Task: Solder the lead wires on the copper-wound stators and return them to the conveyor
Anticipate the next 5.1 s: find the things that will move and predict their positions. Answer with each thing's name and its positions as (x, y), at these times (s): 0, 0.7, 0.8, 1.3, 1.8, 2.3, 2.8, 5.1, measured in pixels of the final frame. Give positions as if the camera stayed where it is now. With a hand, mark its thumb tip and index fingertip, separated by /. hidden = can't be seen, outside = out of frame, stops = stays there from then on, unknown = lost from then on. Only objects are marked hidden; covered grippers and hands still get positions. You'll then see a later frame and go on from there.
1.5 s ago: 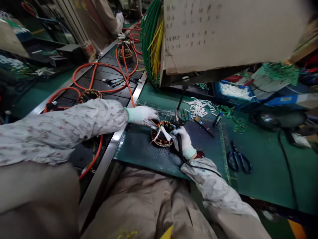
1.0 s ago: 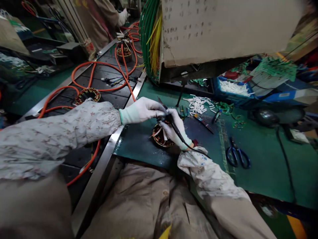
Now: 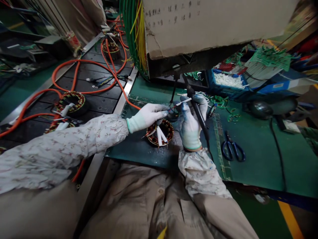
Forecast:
copper-wound stator with orange cable: (160, 133) (158, 135) (156, 135) (159, 133) (159, 132) (181, 141) stops
black corded soldering iron: (195, 106) (178, 117) (171, 118) (174, 118) (169, 126) (202, 127) (187, 109) hidden
small white insulating sleeve: (183, 102) (165, 114) hidden hidden hidden hidden hidden hidden
left hand: (170, 115)/(172, 113) (167, 120)/(163, 114) (165, 118)/(162, 115) (167, 118)/(165, 121) (146, 135)/(147, 134) (176, 111)/(175, 110) (175, 108)/(175, 108) (177, 111)/(177, 111)
right hand: (185, 105)/(192, 98) (162, 119)/(174, 104) (157, 123)/(169, 106) (167, 117)/(165, 114) (165, 129)/(163, 128) (190, 129)/(194, 125) (179, 109)/(180, 104) unknown

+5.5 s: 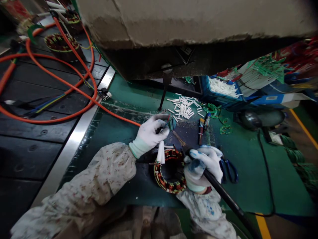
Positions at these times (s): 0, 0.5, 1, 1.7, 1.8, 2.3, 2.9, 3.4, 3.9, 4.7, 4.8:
black corded soldering iron: (206, 173) (184, 132) (185, 141) (204, 169) (204, 170) (180, 134) (180, 138) (204, 167) (205, 166) (205, 164) (203, 162)
left hand: (167, 128)/(167, 129) (166, 129)/(167, 128) (167, 126)/(166, 127) (166, 126)/(165, 127) (166, 126)/(165, 128) (164, 127)/(167, 126) (165, 126)/(165, 125) (165, 124)/(164, 126) (166, 125)/(166, 127) (165, 122)/(166, 122) (165, 122)/(166, 123)
right hand: (195, 159)/(188, 155) (175, 133)/(179, 121) (178, 140)/(182, 131) (197, 161)/(188, 153) (198, 160)/(190, 152) (173, 130)/(172, 119) (173, 134)/(174, 123) (196, 160)/(188, 149) (195, 155)/(187, 147) (200, 155)/(190, 147) (199, 155)/(188, 148)

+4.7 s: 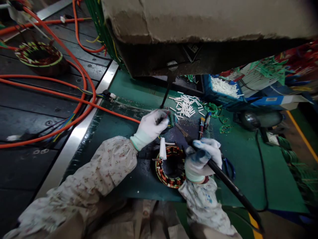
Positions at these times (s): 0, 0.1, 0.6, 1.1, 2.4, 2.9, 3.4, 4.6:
copper-wound stator with orange cable: (171, 167) (171, 167) (171, 167) (171, 168) (171, 168) outside stops
black corded soldering iron: (206, 159) (205, 158) (205, 159) (183, 131) (205, 129) (192, 191) (213, 189) (184, 121)
left hand: (167, 119)/(168, 119) (167, 119)/(168, 120) (167, 120)/(167, 121) (166, 119)/(168, 119) (166, 119)/(167, 120) (172, 124)/(171, 110) (163, 123)/(161, 104) unknown
right hand: (202, 151)/(192, 143) (201, 151)/(190, 144) (197, 147)/(189, 141) (175, 129)/(179, 118) (205, 123)/(212, 119) (177, 175)/(190, 168) (191, 165)/(207, 163) (181, 112)/(181, 109)

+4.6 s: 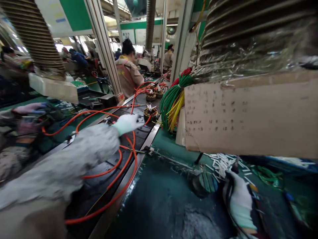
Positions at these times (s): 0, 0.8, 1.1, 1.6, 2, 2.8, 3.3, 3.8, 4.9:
copper-wound stator with orange cable: (151, 115) (164, 164) (173, 196) (176, 199) outside outside outside outside outside
black corded soldering iron: (230, 185) (223, 175) (238, 197) (230, 226) outside (216, 225) (252, 228) (246, 224) (212, 217)
right hand: (224, 173)/(223, 168) (229, 177)/(220, 164) (239, 190)/(237, 180) unknown

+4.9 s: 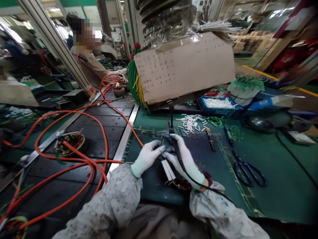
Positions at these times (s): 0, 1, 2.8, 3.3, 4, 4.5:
copper-wound stator with orange cable: (180, 174) (184, 171) (190, 171) (188, 172) (188, 170) (189, 169)
black corded soldering iron: (176, 147) (172, 148) (219, 135) (188, 135) (209, 143) (207, 151)
left hand: (167, 146)/(166, 148) (168, 148)/(166, 152) (183, 139)/(180, 137) (178, 136)/(177, 134) stops
right hand: (167, 151)/(170, 137) (169, 148)/(163, 146) (198, 131)/(207, 124) (181, 133)/(182, 128) (196, 137)/(202, 129) (201, 147)/(201, 143)

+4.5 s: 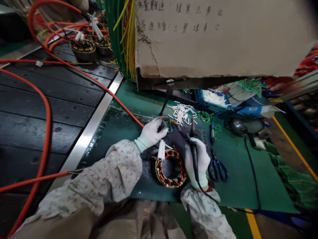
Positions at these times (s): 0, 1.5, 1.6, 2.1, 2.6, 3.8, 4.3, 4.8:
copper-wound stator with orange cable: (170, 168) (170, 169) (170, 169) (169, 171) (169, 170) (170, 170) (164, 153) (166, 164)
black corded soldering iron: (194, 151) (200, 166) (198, 158) (179, 139) (188, 145) (179, 133) (178, 135) (182, 137)
left hand: (166, 127)/(166, 127) (165, 129)/(165, 131) (165, 129)/(165, 130) (164, 131)/(166, 129) (165, 128)/(164, 130) (165, 131)/(167, 129) (168, 135)/(167, 129) (168, 132)/(167, 128)
right hand: (188, 147)/(189, 142) (192, 155)/(187, 151) (188, 146)/(186, 142) (175, 134)/(172, 126) (183, 141)/(182, 135) (175, 131)/(174, 124) (148, 125)/(157, 115) (175, 132)/(180, 125)

